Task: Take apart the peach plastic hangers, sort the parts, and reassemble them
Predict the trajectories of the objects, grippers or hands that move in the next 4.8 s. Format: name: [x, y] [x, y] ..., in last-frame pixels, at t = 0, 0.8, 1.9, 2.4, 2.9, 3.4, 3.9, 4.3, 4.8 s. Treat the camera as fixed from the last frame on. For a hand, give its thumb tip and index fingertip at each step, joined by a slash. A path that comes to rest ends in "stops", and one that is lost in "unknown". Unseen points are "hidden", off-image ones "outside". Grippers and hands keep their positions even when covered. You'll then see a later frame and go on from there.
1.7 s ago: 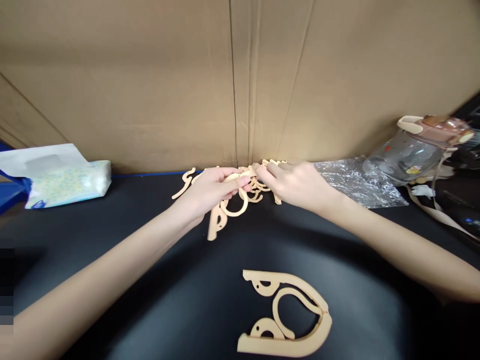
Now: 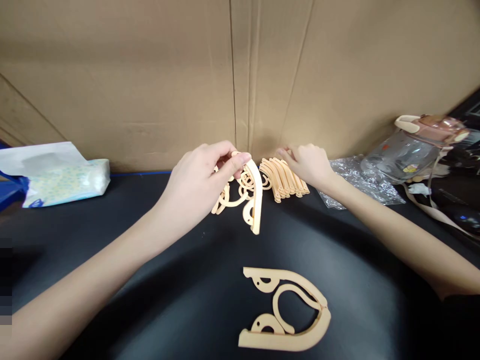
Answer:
partly assembled peach hanger: [249, 190] [260, 175] [249, 155] [259, 168] hidden hidden hidden hidden hidden
peach grooved hanger arm: hidden hidden [267, 149] [276, 171] [299, 150] [303, 156] [294, 174] [295, 174] [300, 176]
peach notched hanger end piece: hidden hidden [237, 178] [253, 180] [197, 160] [183, 179] hidden hidden hidden
left hand: [250, 156]/[238, 178] [262, 168]/[262, 183] [249, 158]/[245, 172] [261, 161]/[250, 181] [205, 162]/[203, 167] [196, 171]/[191, 171] [241, 225]/[239, 216] [248, 274]/[251, 257] [260, 251]/[255, 249]
right hand: [280, 151]/[283, 163] [273, 164]/[262, 166] [284, 152]/[285, 151] [269, 171]/[268, 171] [301, 131]/[307, 125] [319, 160]/[325, 164] [305, 180]/[300, 185] [300, 192]/[294, 191] [272, 242]/[277, 242]

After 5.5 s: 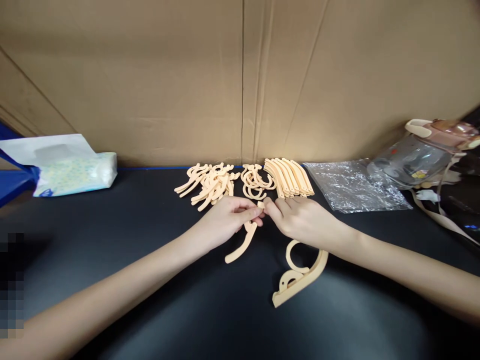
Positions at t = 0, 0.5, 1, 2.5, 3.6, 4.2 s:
peach folding plastic hanger: [296, 255] [341, 251] [376, 223] [248, 198] [238, 196] [261, 184]
peach notched hanger end piece: [244, 240] [243, 233] [195, 177] hidden hidden hidden
left hand: [266, 209]/[264, 223] [264, 202]/[258, 218] [208, 165]/[202, 169] [260, 194]/[247, 209] [237, 180]/[219, 189] [253, 171]/[247, 191]
right hand: [280, 207]/[269, 204] [280, 195]/[276, 201] [296, 146]/[280, 147] [281, 198]/[268, 200] [300, 161]/[301, 166] [263, 183]/[268, 190]

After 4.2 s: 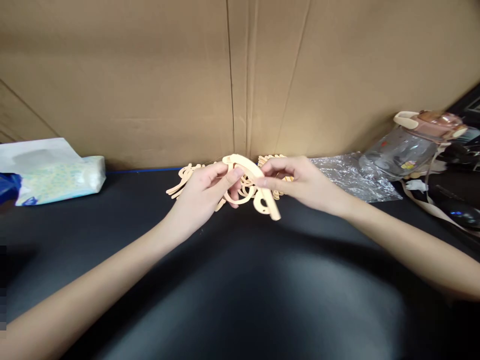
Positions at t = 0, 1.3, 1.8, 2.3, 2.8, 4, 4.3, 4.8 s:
peach folding plastic hanger: [251, 182] [339, 195] [284, 179] [254, 177] [257, 187] hidden hidden hidden
peach grooved hanger arm: hidden hidden hidden hidden hidden [304, 153] [298, 171] [298, 173]
peach notched hanger end piece: hidden hidden hidden [238, 204] [244, 212] [183, 173] [181, 184] hidden
left hand: [244, 169]/[239, 189] [241, 164]/[238, 169] [252, 145]/[265, 184] [252, 169]/[251, 192] [256, 183]/[255, 198] [196, 165]/[190, 170] [190, 158]/[189, 160] [245, 239]/[248, 234]
right hand: [254, 181]/[260, 188] [287, 140]/[285, 152] [306, 130]/[306, 126] [273, 174]/[268, 176] [275, 189]/[267, 188] [319, 154]/[321, 156] [306, 176]/[302, 178] [304, 184]/[297, 175]

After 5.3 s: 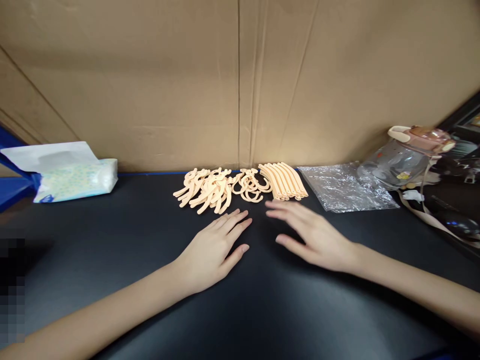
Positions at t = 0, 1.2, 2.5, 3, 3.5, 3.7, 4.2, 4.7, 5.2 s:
right hand: [278, 236]/[266, 215] [260, 251]/[252, 220] [264, 248]/[253, 222] stops

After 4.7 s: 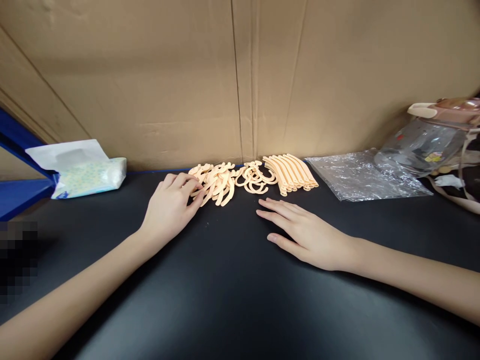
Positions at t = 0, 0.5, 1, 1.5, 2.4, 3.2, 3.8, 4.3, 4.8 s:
peach notched hanger end piece: [199, 188] [197, 186] [229, 202] [260, 234] [257, 239] stops
peach notched hanger end piece: hidden hidden hidden hidden hidden [215, 190] [222, 187] [260, 204] [263, 229]
left hand: [202, 191]/[200, 194] [197, 184]/[197, 187] [207, 193]/[213, 196] [240, 237]/[246, 243] [237, 230]/[245, 228] [212, 195]/[212, 195] [206, 192]/[209, 192] [237, 216]/[233, 221] [241, 234]/[242, 240]
right hand: [268, 238]/[257, 213] [268, 238]/[256, 215] [268, 237]/[257, 208] [270, 237]/[258, 216] [270, 238]/[258, 217] [282, 219]/[300, 233] [283, 209]/[293, 232] [283, 206]/[281, 188] [275, 210]/[272, 213]

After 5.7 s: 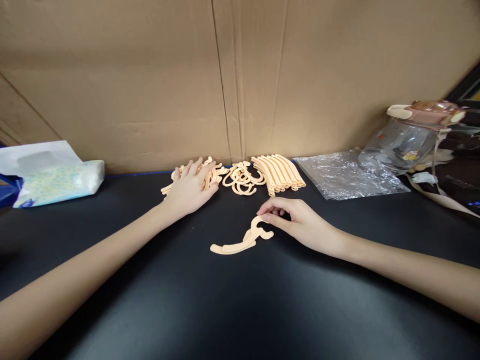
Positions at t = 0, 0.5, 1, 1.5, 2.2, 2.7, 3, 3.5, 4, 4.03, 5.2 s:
peach grooved hanger arm: [295, 169] [295, 169] [295, 169] [295, 169] [295, 169] [295, 169] [295, 169] [295, 169] [294, 170] [294, 170] [241, 215]
peach plastic hanger hook: hidden hidden [226, 179] [223, 163] [224, 223] [224, 230] stops
left hand: [215, 181]/[214, 163] [227, 185]/[229, 175] [231, 187]/[231, 187] [235, 187]/[235, 186] [205, 248]/[222, 246] [206, 251]/[225, 248] [212, 262]/[228, 232] [214, 270]/[232, 236] [216, 268]/[233, 236] [216, 268]/[233, 236] [215, 266]/[230, 228]
right hand: [263, 214]/[259, 219] [263, 215]/[259, 220] [262, 218]/[258, 222] [263, 218]/[258, 221] [265, 219]/[258, 220] [263, 220]/[257, 221] [286, 176]/[283, 172] [293, 183]/[285, 163] [291, 184]/[290, 177] [291, 183]/[290, 177] [271, 217]/[261, 215]

